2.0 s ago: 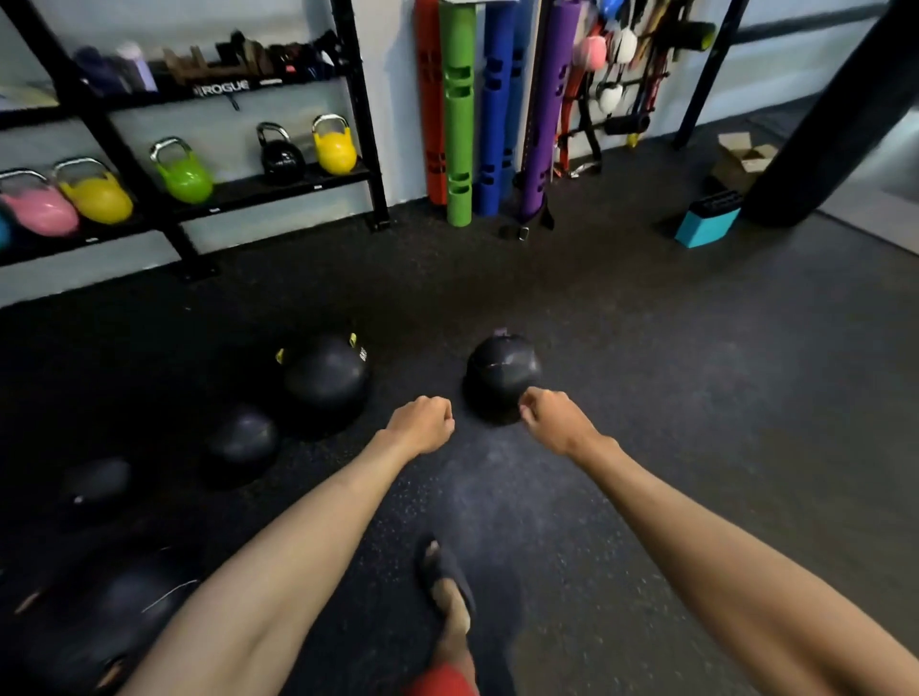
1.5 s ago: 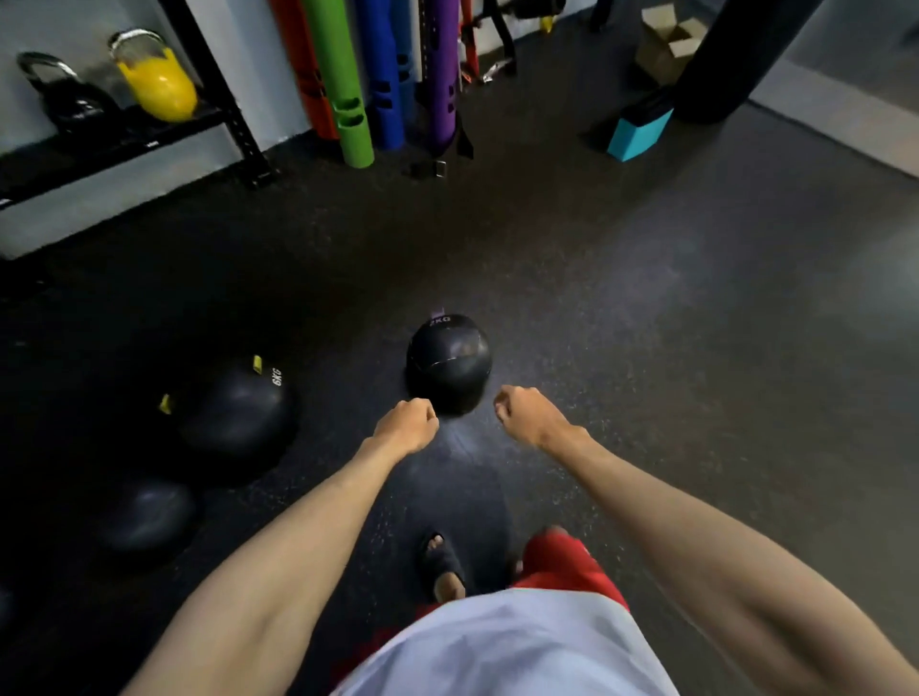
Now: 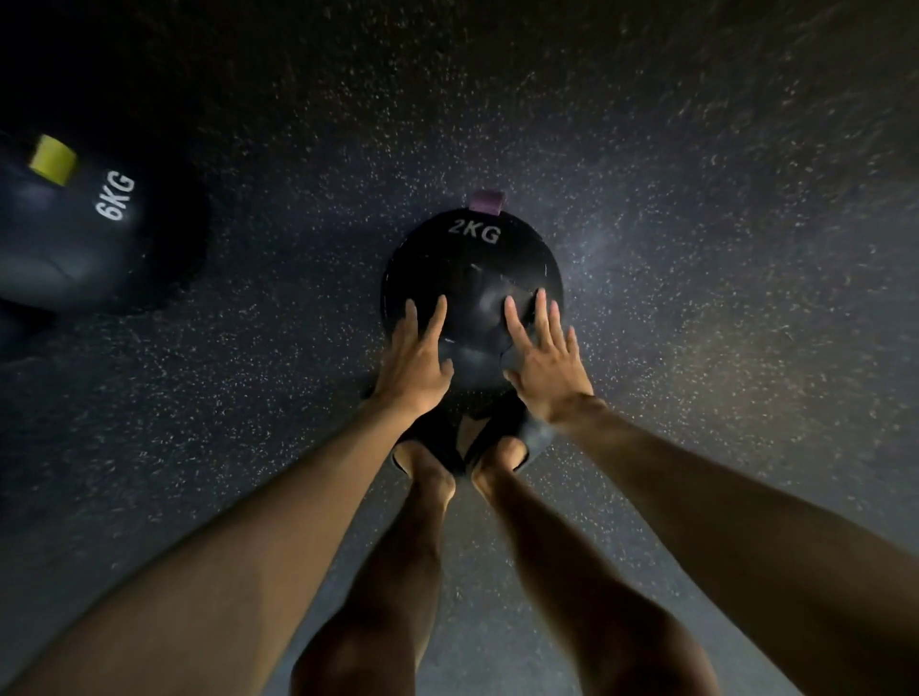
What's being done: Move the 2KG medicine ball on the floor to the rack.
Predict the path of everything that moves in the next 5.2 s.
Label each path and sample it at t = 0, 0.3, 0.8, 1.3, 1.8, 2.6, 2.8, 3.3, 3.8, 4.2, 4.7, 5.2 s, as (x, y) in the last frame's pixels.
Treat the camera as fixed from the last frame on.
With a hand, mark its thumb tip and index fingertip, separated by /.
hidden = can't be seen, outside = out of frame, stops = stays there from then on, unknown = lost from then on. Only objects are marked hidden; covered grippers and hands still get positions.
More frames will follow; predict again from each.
black 2KG medicine ball with purple tag: (472, 299) (439, 237) (400, 171) (349, 82) outside outside outside outside outside outside outside outside
left hand: (446, 356)/(436, 294) (445, 308)/(414, 236) (338, 158)/(307, 123) (344, 159)/(284, 98) outside outside outside outside outside outside outside outside
right hand: (507, 360)/(512, 291) (435, 216)/(445, 160) (428, 224)/(435, 152) (328, 40)/outside (352, 10)/outside outside outside outside outside outside outside outside

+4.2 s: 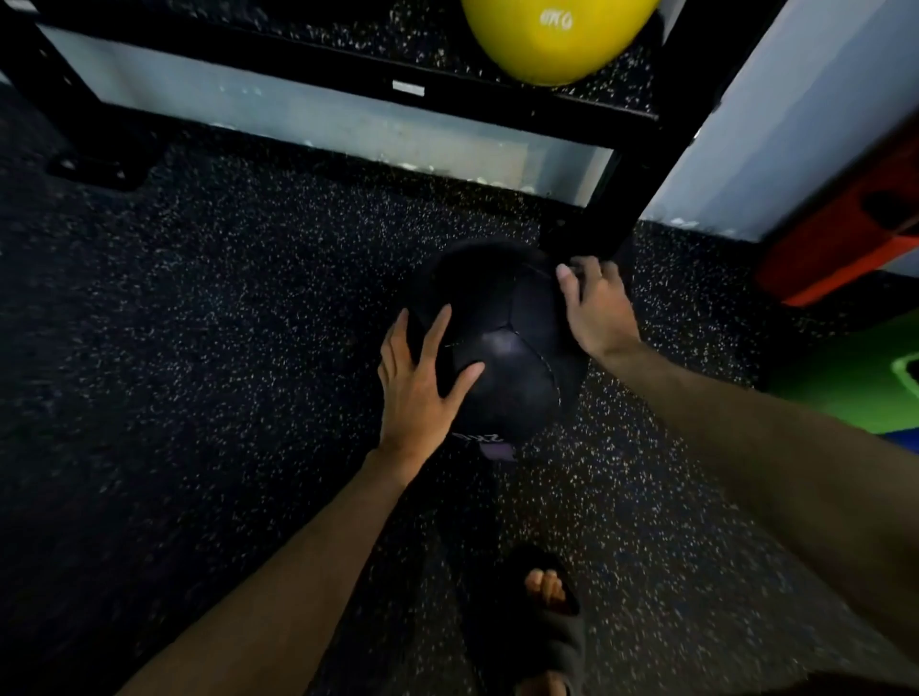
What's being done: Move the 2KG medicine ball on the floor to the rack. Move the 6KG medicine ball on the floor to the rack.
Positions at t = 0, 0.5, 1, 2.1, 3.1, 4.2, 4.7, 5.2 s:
black 2KG medicine ball with purple tag: (497, 342) (495, 294) (463, 307) stops
black 6KG medicine ball with yellow tags: outside outside outside outside outside (157, 495) (290, 347) (307, 278)
left hand: (480, 358)/(445, 306) (463, 299)/(432, 260) (70, 492)/(88, 486) outside outside outside (191, 399)/(116, 391) (244, 323)/(203, 290)
right hand: (557, 275)/(567, 264) (539, 258)/(552, 226) (147, 426)/(147, 420) outside outside (105, 525)/(133, 468) (327, 324)/(357, 298) (304, 270)/(341, 227)

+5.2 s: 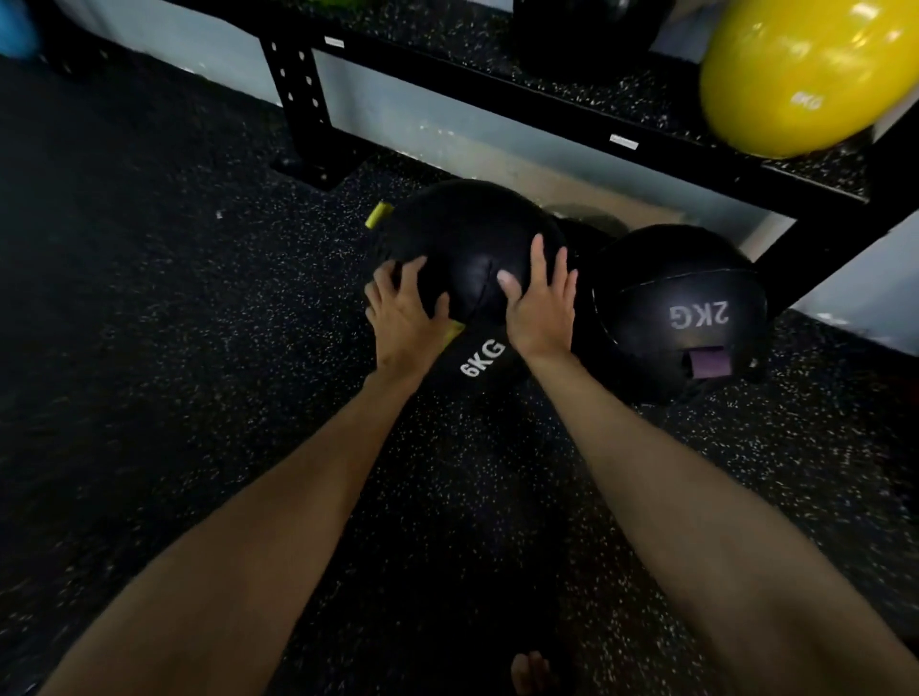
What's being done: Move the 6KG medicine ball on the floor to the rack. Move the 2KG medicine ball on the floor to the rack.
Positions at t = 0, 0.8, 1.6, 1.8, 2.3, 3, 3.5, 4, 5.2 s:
small black 2KG medicine ball: outside outside outside outside outside outside outside outside (79, 510)
left hand: (449, 298)/(423, 264) outside unknown
right hand: (508, 267)/(543, 240) (134, 462)/(161, 455) unknown

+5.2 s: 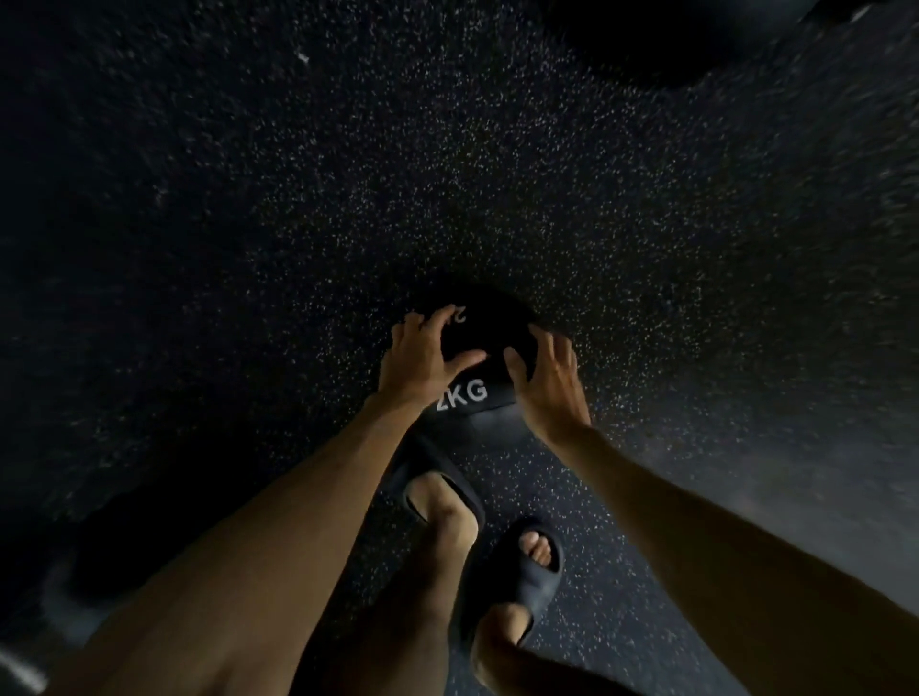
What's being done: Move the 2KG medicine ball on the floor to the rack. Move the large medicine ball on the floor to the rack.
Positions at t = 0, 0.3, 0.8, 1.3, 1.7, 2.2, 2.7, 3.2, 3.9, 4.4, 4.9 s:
small black 2KG medicine ball: (474, 366) (472, 332) (492, 259) (481, 173) (485, 96) (490, 42) (512, 59) stops
left hand: (478, 344)/(446, 304) (475, 285)/(451, 255) (491, 187)/(458, 156) (489, 132)/(454, 80) outside outside outside (133, 446)/(163, 407) unknown
right hand: (507, 355)/(533, 329) (484, 346)/(528, 291) (530, 167)/(552, 171) (509, 96)/(542, 72) (526, 40)/outside outside outside (239, 263)/(267, 258) unknown

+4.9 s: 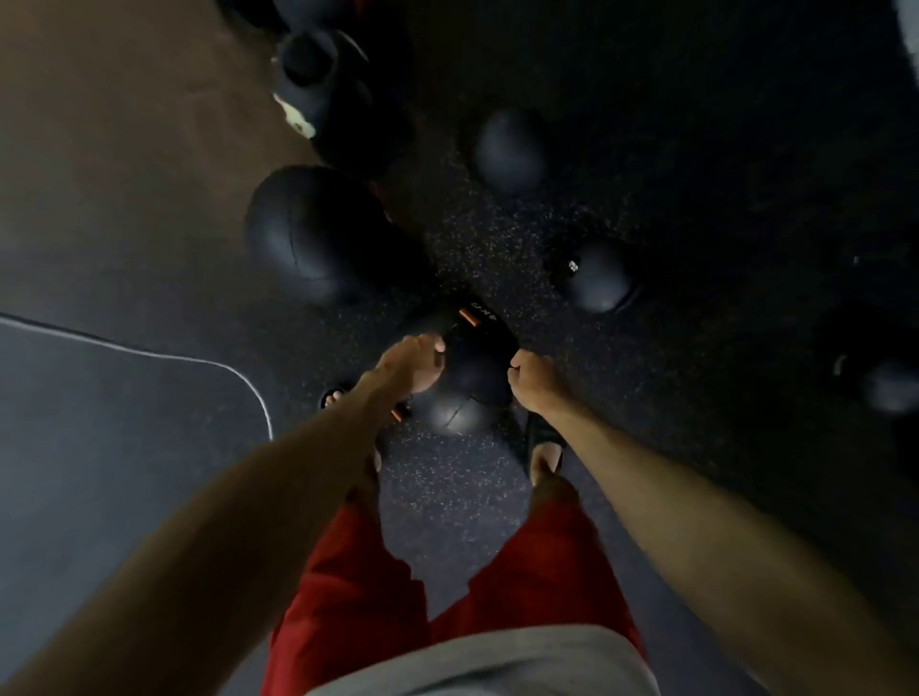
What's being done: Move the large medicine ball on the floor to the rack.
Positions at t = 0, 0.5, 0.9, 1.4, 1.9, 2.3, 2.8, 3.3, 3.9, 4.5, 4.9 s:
large black medicine ball with orange tags: (457, 367) (457, 367) (455, 373) (480, 363) (519, 365) (564, 372) (602, 371) (634, 368) (677, 344) (726, 331) (755, 312)
left hand: (435, 355)/(439, 350) (397, 337)/(405, 327) (416, 358)/(438, 337) (442, 373)/(485, 346) (542, 368)/(573, 340) (590, 374)/(618, 355) (675, 391)/(682, 370) (681, 374)/(709, 358) (759, 303)/(747, 293) (821, 309)/(834, 300) (862, 278)/(837, 269)
right hand: (512, 368)/(515, 369) (447, 389)/(462, 378) (420, 380)/(463, 383) (483, 372)/(521, 391) (526, 386)/(558, 401) (622, 389)/(631, 400) (654, 405)/(669, 410) (718, 390)/(720, 395) (760, 343)/(769, 347) (843, 322)/(830, 327) (859, 291)/(860, 293)

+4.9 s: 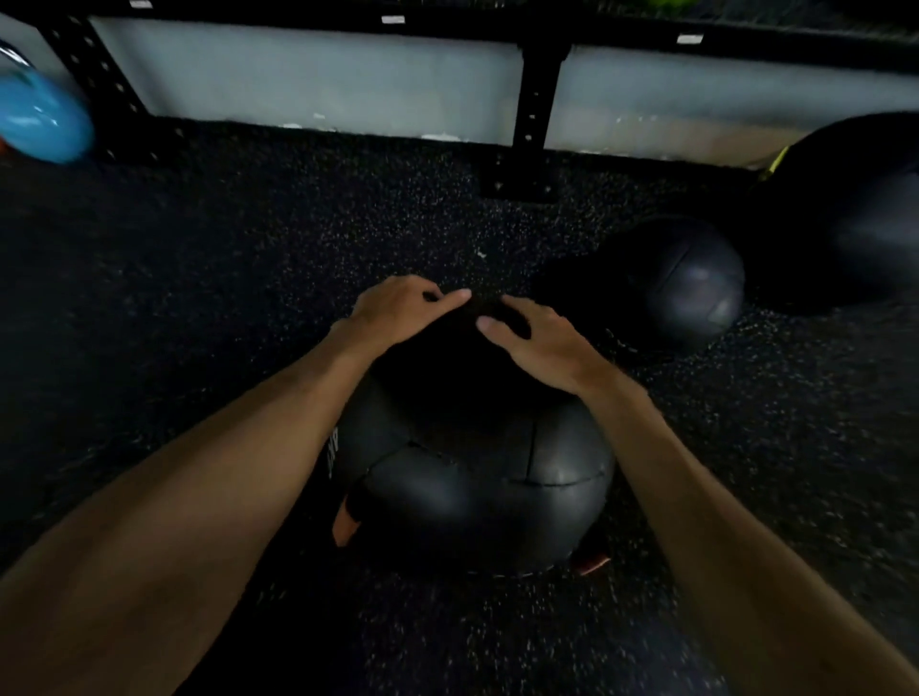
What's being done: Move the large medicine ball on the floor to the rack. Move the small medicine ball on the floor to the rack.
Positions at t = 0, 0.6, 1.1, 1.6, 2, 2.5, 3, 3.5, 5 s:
small black 2KG medicine ball: (671, 284) (671, 284) (671, 284) (671, 284) (671, 284) (673, 278) (679, 246) (683, 217) (694, 135)
large black medicine ball with orange tags: (472, 438) (474, 389) (466, 338) (486, 272) (523, 236) (530, 185) (542, 169) (553, 139) outside
left hand: (466, 294)/(440, 313) (467, 349)/(444, 274) (437, 292)/(413, 270) (483, 267)/(443, 227) (539, 254)/(501, 191) (553, 196)/(535, 159) (577, 133)/(563, 125) (581, 139)/(572, 118) outside
right hand: (480, 320)/(497, 304) (517, 266)/(529, 270) (482, 310)/(516, 270) (517, 254)/(541, 221) (566, 228)/(592, 205) (648, 320)/(664, 262) (666, 233)/(681, 197) (675, 190)/(673, 175) outside

